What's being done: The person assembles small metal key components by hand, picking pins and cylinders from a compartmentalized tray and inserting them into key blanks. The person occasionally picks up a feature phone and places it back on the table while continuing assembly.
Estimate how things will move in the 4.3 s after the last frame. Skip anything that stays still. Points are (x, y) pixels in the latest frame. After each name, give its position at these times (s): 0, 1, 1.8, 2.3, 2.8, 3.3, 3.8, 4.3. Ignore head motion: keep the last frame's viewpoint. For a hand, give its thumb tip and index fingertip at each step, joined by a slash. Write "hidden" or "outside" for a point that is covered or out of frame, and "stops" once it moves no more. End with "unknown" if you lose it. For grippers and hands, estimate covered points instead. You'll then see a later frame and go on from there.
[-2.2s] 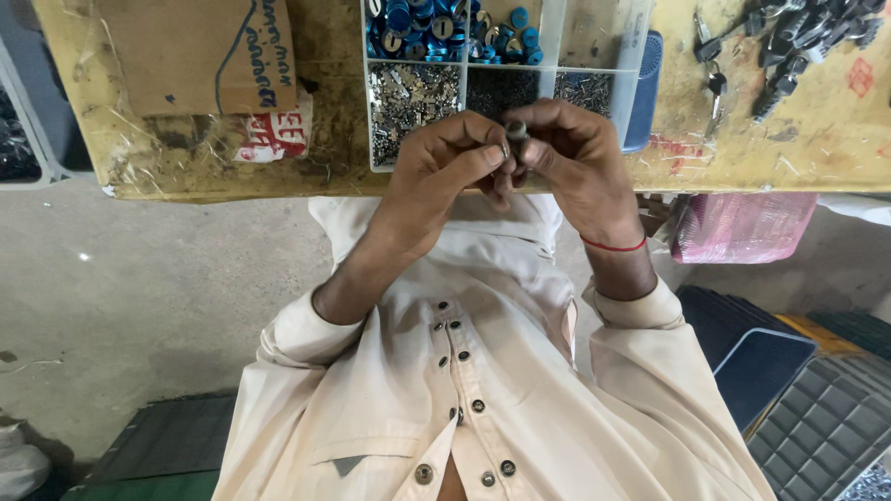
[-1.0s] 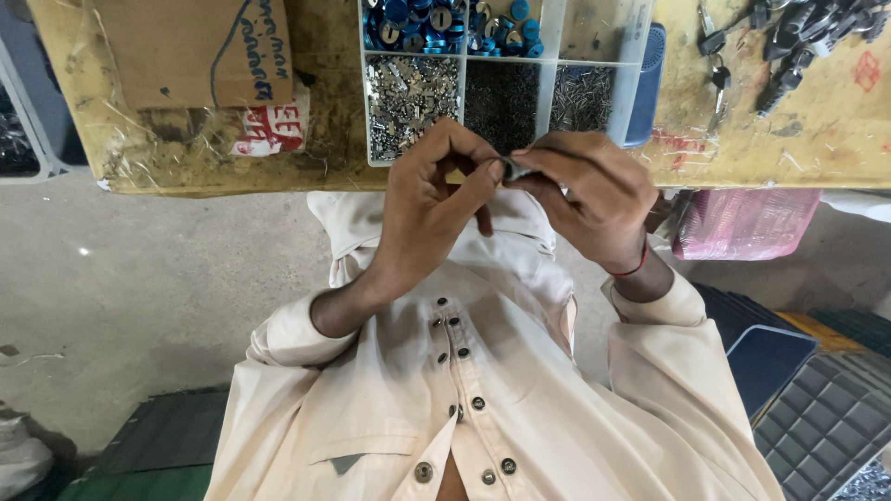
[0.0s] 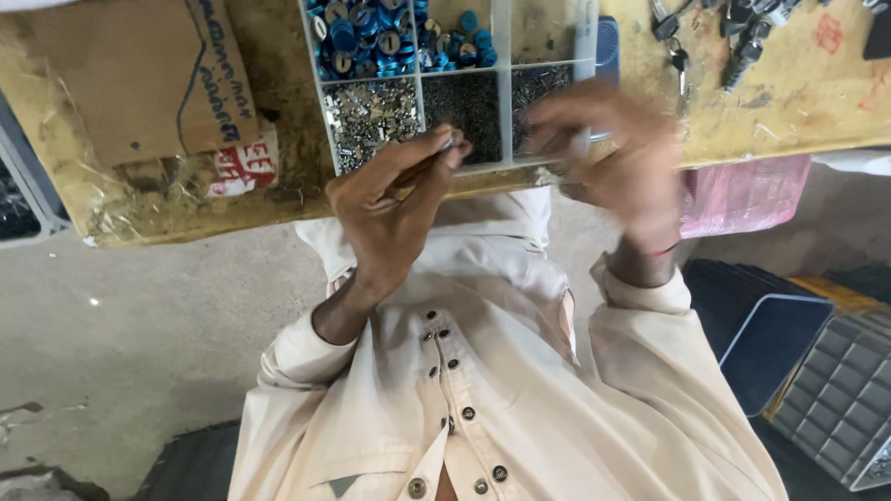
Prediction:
small metal lock cylinder: (454, 138) (469, 124) (484, 146) (479, 153) (491, 146) hidden hidden hidden
left hand: (449, 160)/(443, 137) (459, 138)/(465, 134) (446, 185)/(474, 148) (457, 164)/(475, 134) (457, 170)/(479, 131) (478, 193)/(482, 163) (384, 170)/(360, 125) (264, 145)/(225, 127)
right hand: (548, 135)/(548, 105) outside (482, 163)/(496, 108) (655, 16)/(669, 5) (529, 143)/(527, 122) (502, 193)/(483, 135) outside (730, 61)/(706, 46)

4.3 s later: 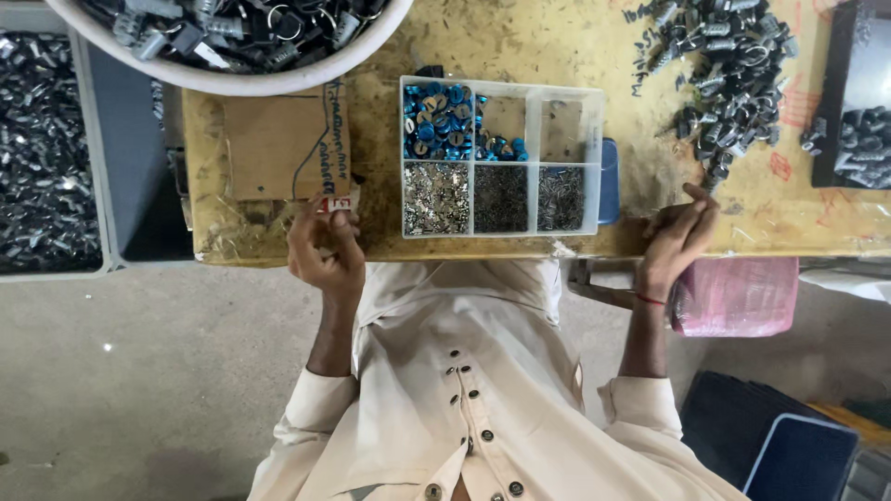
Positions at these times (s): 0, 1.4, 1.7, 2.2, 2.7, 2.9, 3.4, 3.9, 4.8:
left hand: (337, 214)/(312, 198) (337, 189)/(324, 179) (317, 192)/(305, 183) (301, 197)/(287, 188) (298, 183)/(258, 170) (302, 172)/(267, 154) (331, 177)/(313, 162) (403, 210)/(424, 169) (424, 219)/(415, 213)
right hand: (708, 188)/(688, 176) (691, 189)/(675, 180) (663, 194)/(649, 184) (641, 199)/(637, 183) (649, 179)/(646, 171) (655, 164)/(654, 155) (608, 177)/(610, 160) (497, 202)/(495, 184) (506, 202)/(510, 191)

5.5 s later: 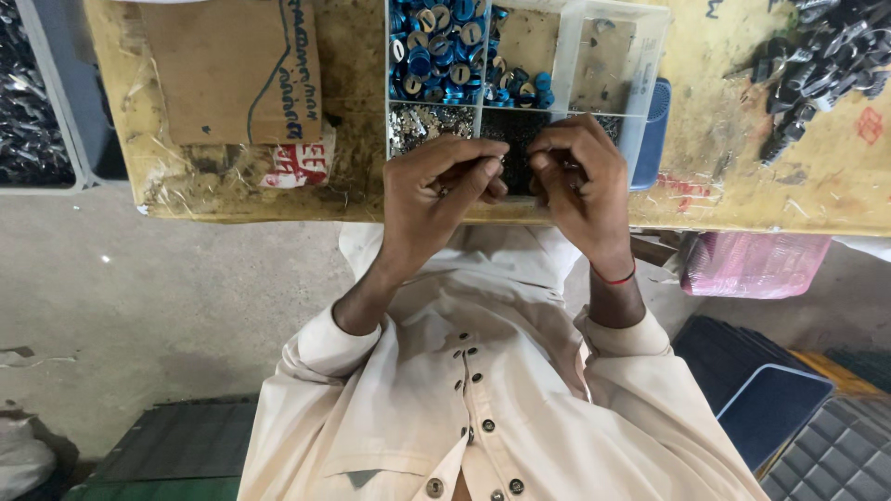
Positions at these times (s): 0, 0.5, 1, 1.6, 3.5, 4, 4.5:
small metal lock cylinder: hidden hidden hidden hidden hidden (533, 213) (515, 211)
black-headed key: hidden hidden hidden hidden hidden (567, 219) (709, 215)
left hand: (488, 165)/(497, 147) (510, 184)/(515, 167) (508, 198)/(515, 179) (506, 192)/(512, 178) (510, 198)/(518, 195) (518, 225)/(522, 214) (503, 221)/(515, 207)
right hand: (536, 154)/(540, 152) (538, 170)/(520, 174) (531, 190)/(533, 183) (592, 165)/(599, 154) outside (551, 219)/(565, 199) (705, 186)/(685, 176)

